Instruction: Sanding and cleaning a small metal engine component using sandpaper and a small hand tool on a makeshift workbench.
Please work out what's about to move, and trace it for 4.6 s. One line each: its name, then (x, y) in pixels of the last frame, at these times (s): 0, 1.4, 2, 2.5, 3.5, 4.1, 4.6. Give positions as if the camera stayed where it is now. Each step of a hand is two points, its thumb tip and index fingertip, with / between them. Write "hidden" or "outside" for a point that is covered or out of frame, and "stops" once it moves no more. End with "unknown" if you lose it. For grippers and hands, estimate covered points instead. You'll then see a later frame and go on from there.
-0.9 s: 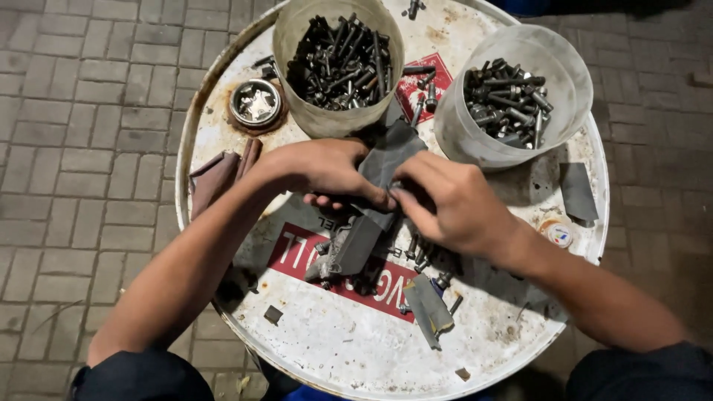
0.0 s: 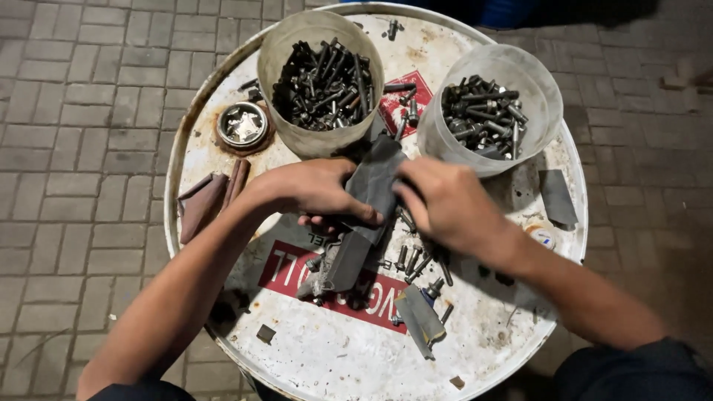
small metal bolt: hidden hidden (379, 213) (405, 199) hidden hidden hidden
left hand: (378, 221)/(355, 208) (378, 236)/(359, 219) (377, 233)/(358, 216) (377, 235)/(358, 216) (379, 235)/(358, 218) (377, 234)/(358, 219) (379, 233)/(366, 223)
right hand: (393, 199)/(391, 186) (390, 201)/(386, 184) (384, 213)/(380, 198) (389, 203)/(388, 190) (388, 196)/(377, 179) (391, 193)/(381, 174) (389, 196)/(383, 189)

